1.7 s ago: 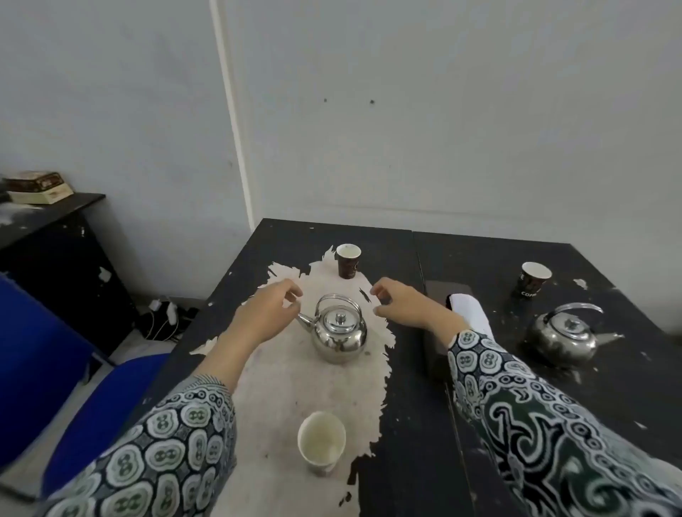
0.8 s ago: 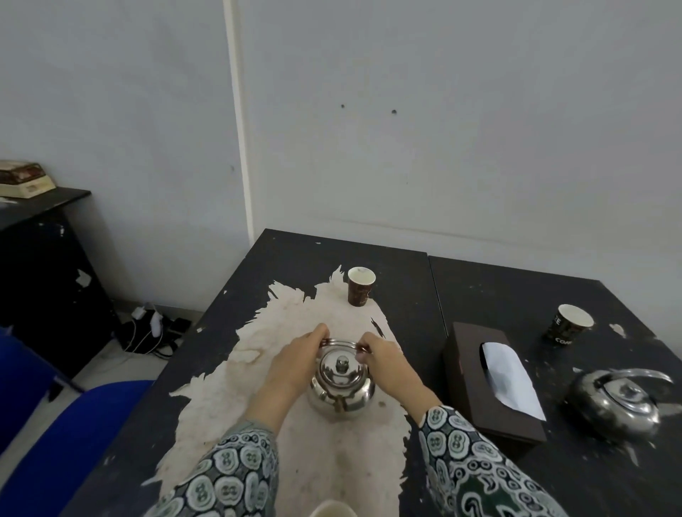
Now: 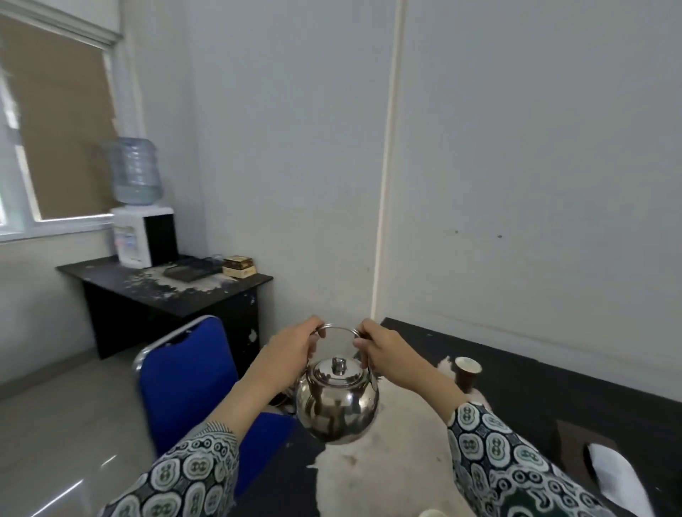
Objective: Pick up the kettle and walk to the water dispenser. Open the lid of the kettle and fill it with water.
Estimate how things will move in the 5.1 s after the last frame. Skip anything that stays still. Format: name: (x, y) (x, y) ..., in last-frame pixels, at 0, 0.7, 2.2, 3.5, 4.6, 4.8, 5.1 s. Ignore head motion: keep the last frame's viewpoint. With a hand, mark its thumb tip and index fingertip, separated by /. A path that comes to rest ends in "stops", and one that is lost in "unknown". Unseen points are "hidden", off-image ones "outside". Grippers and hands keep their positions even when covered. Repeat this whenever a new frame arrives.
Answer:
steel kettle: (337, 399) (79, 456) (59, 272) (119, 256) (124, 268) (124, 267) (120, 264)
steel kettle lid: (338, 370) (74, 423) (53, 256) (115, 244) (120, 256) (119, 254) (116, 251)
left hand: (316, 335)/(323, 339) (42, 390)/(50, 394) (49, 250)/(54, 250) (113, 248)/(114, 246) (120, 258)/(126, 258) (119, 257)/(124, 257) (117, 260)/(122, 255)
right hand: (352, 339)/(355, 348) (106, 376)/(109, 386) (71, 247)/(71, 250) (123, 247)/(125, 248) (132, 256)/(132, 258) (132, 255)/(133, 257) (118, 257)/(123, 256)

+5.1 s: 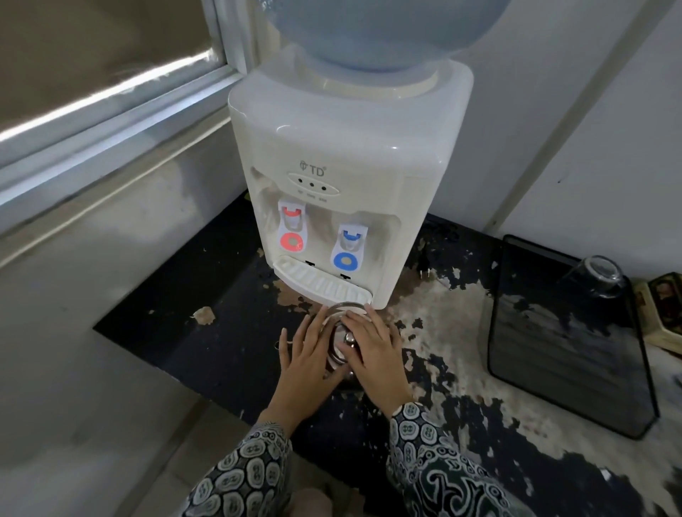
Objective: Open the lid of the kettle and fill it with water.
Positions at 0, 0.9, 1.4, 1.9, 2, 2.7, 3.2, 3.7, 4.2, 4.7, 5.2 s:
steel kettle: (343, 350) (345, 352) (344, 351) (346, 355) (350, 353) (354, 352) (347, 359) (333, 372) (325, 369) (325, 364) (324, 345)
steel kettle lid: (347, 338) (346, 339) (346, 336) (346, 329) (364, 317) (416, 373) stops
left hand: (353, 362)/(336, 314) (348, 358)/(334, 312) (349, 357)/(333, 312) (352, 360)/(335, 310) (353, 359)/(336, 310) (354, 360)/(341, 312) (333, 380)/(318, 351) (317, 349)/(315, 331) (332, 395)/(295, 355) (332, 406)/(305, 351) (345, 384)/(314, 326)
right hand: (339, 340)/(339, 316) (341, 341)/(347, 313) (345, 336)/(345, 313) (354, 317)/(354, 322) (369, 307)/(363, 314) (390, 320)/(390, 307) (369, 316)/(358, 313) (351, 377)/(366, 361) (336, 362)/(329, 328) (349, 397)/(337, 358) (335, 374)/(325, 336)

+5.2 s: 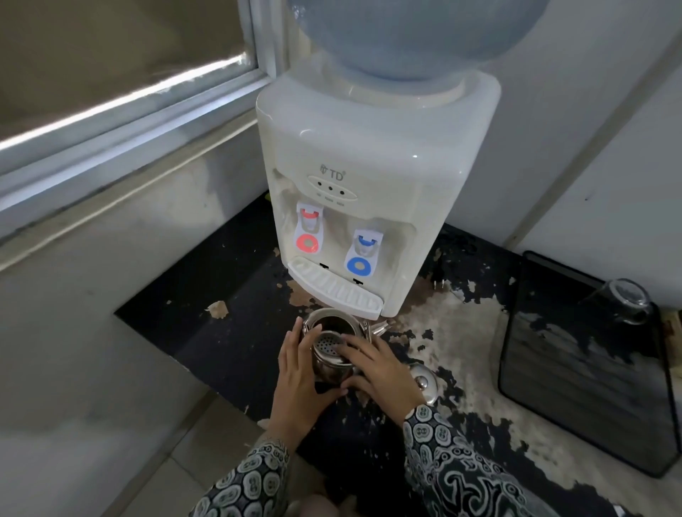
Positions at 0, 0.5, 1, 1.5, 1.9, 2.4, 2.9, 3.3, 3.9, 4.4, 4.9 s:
steel kettle: (332, 348) (343, 322) (351, 297) (350, 298) (353, 294) (354, 295) stops
left hand: (350, 389)/(324, 328) (355, 363)/(331, 307) (351, 330)/(342, 263) (344, 324)/(342, 258) (375, 325)/(332, 264) (374, 319)/(330, 260) (372, 318)/(331, 256) (372, 321)/(327, 258) (372, 318)/(330, 257) stops
right hand: (341, 378)/(334, 339) (353, 349)/(360, 332) (358, 310)/(366, 295) (363, 277)/(367, 280) (369, 272)/(368, 285) (376, 267)/(358, 270) (370, 326)/(367, 287) (373, 338)/(370, 291) (373, 337)/(371, 290) (372, 331)/(375, 285) (377, 334)/(375, 286)

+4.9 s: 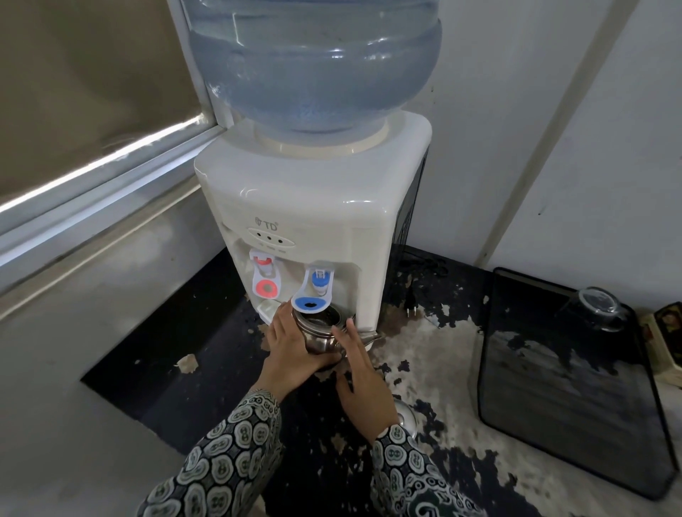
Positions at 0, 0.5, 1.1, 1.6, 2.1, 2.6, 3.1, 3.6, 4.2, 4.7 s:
steel kettle: (319, 334) (319, 334) (319, 333) (319, 332) (318, 335) (317, 338) (315, 339) (310, 361) (313, 406) (311, 410)
left hand: (341, 356)/(291, 302) (340, 356)/(291, 303) (339, 356)/(290, 304) (340, 355)/(289, 303) (338, 355)/(285, 302) (339, 363)/(288, 308) (336, 366)/(294, 315) (335, 408)/(295, 367) (320, 451)/(297, 413) (285, 428)/(291, 391)
right hand: (340, 376)/(330, 327) (341, 379)/(329, 328) (340, 376)/(328, 330) (334, 319)/(326, 322) (321, 302)/(323, 316) (330, 315)/(329, 321) (324, 337)/(362, 327) (317, 378)/(346, 344) (345, 424)/(352, 404) (392, 439)/(396, 412)

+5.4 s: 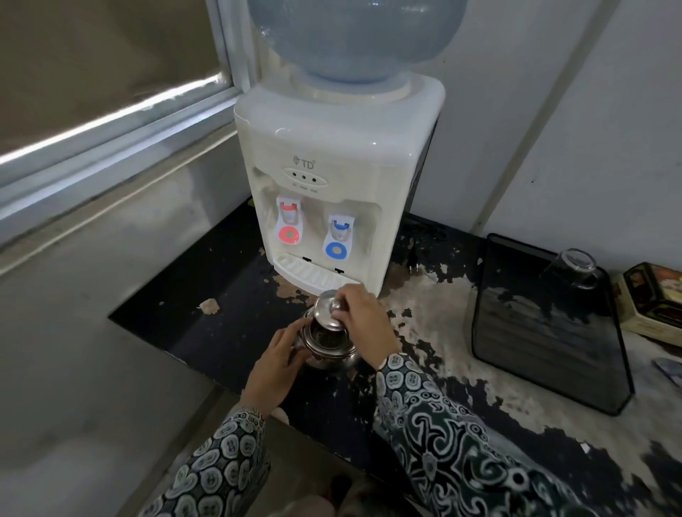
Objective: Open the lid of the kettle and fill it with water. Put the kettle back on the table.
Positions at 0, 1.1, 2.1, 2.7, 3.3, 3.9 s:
steel kettle: (328, 340) (327, 340) (330, 338) (449, 499) hidden hidden
steel kettle lid: (331, 309) (328, 325) (331, 327) (440, 456) outside hidden
left hand: (310, 349)/(313, 318) (311, 340)/(314, 319) (327, 320)/(329, 299) (455, 454)/(454, 456) unknown
right hand: (335, 312)/(338, 304) (335, 330)/(333, 320) (342, 324)/(347, 319) (468, 446)/(474, 449) unknown

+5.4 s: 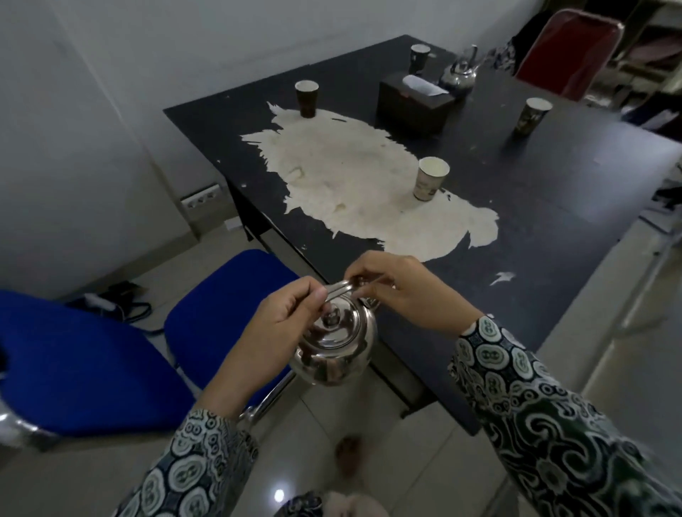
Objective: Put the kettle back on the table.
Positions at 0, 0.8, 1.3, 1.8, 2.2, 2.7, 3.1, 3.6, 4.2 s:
steel kettle: (334, 340) (502, 259) (495, 195) (445, 143) (410, 114) (382, 126) (376, 128) (362, 128) (363, 128)
steel kettle lid: (332, 320) (497, 248) (492, 185) (436, 135) (403, 104) (378, 119) (373, 120) (361, 119) (358, 117)
left hand: (334, 289)/(337, 316) (485, 221)/(500, 230) (490, 171)/(491, 163) (445, 123)/(443, 116) (392, 171)/(381, 165) (370, 189)/(341, 184) stops
right hand: (359, 287)/(348, 282) (482, 216)/(472, 232) (481, 158)/(463, 163) (439, 101)/(421, 105) (402, 79)/(395, 83) (373, 100)/(371, 109) (373, 118)/(366, 94) (365, 151)/(365, 114) (407, 165)/(401, 150)

